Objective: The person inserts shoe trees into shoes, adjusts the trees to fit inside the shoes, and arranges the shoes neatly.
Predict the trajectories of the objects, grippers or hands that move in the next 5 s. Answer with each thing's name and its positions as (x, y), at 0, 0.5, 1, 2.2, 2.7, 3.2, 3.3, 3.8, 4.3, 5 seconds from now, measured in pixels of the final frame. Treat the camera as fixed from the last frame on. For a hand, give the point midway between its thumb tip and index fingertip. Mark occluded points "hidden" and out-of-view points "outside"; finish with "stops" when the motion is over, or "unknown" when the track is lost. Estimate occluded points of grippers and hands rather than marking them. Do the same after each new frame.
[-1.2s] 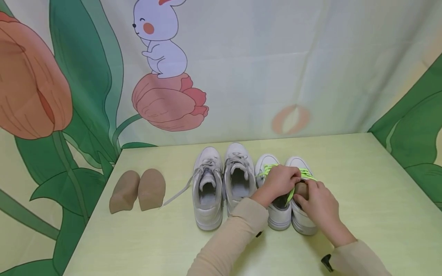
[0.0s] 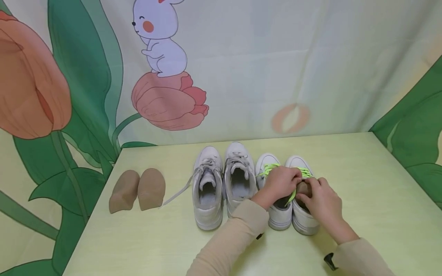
right hand: (288, 183) (296, 185) (296, 185) (295, 174) (299, 183) (301, 182) (300, 182) (300, 181) (302, 184) (302, 180)

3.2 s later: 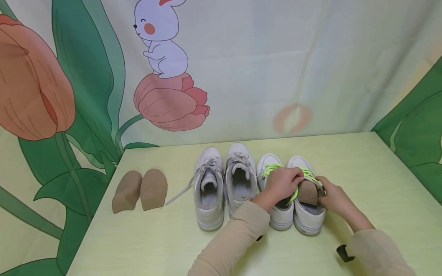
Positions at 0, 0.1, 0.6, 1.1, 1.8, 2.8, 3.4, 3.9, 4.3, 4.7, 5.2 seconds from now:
brown shoe tree: (308, 192) (308, 192) (308, 193) (308, 193) (308, 192) (306, 183) stops
right hand: (302, 182) (302, 182) (301, 181) (304, 184) (303, 180) (294, 175) (294, 171) (293, 171) (294, 172) (295, 174) (291, 178)

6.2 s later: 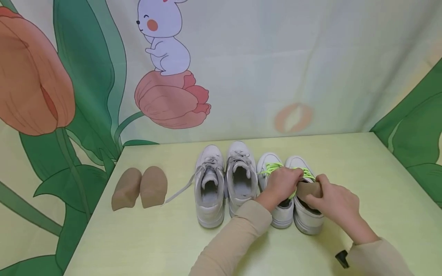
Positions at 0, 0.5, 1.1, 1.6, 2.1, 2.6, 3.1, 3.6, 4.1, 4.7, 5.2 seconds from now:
brown shoe tree: (309, 190) (318, 191) (311, 190) (304, 188) stops
right hand: (299, 183) (308, 181) (301, 181) (292, 183) (291, 183) (293, 184) (290, 184) (294, 179) stops

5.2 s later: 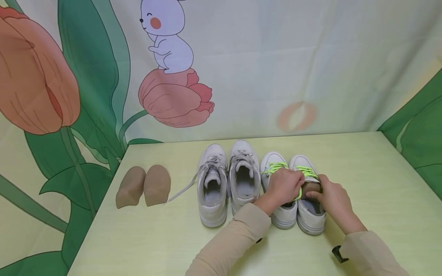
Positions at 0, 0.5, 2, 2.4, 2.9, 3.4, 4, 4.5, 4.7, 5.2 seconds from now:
left hand: (288, 176) (290, 171) (291, 178) (289, 178) (290, 177) (290, 179) (287, 182) (276, 189) (272, 190) (265, 195)
right hand: (297, 181) (297, 181) (304, 170) (304, 172) (300, 178) (299, 181) (303, 172) (303, 167) (302, 166) (298, 166)

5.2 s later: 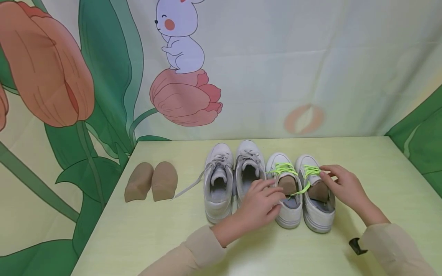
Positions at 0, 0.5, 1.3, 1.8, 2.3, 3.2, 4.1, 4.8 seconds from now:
left hand: (270, 194) (258, 190) (237, 185) (225, 183) (216, 184) (201, 180) (175, 173) (170, 168)
right hand: (303, 167) (292, 163) (272, 157) (259, 158) (249, 159) (242, 163) stops

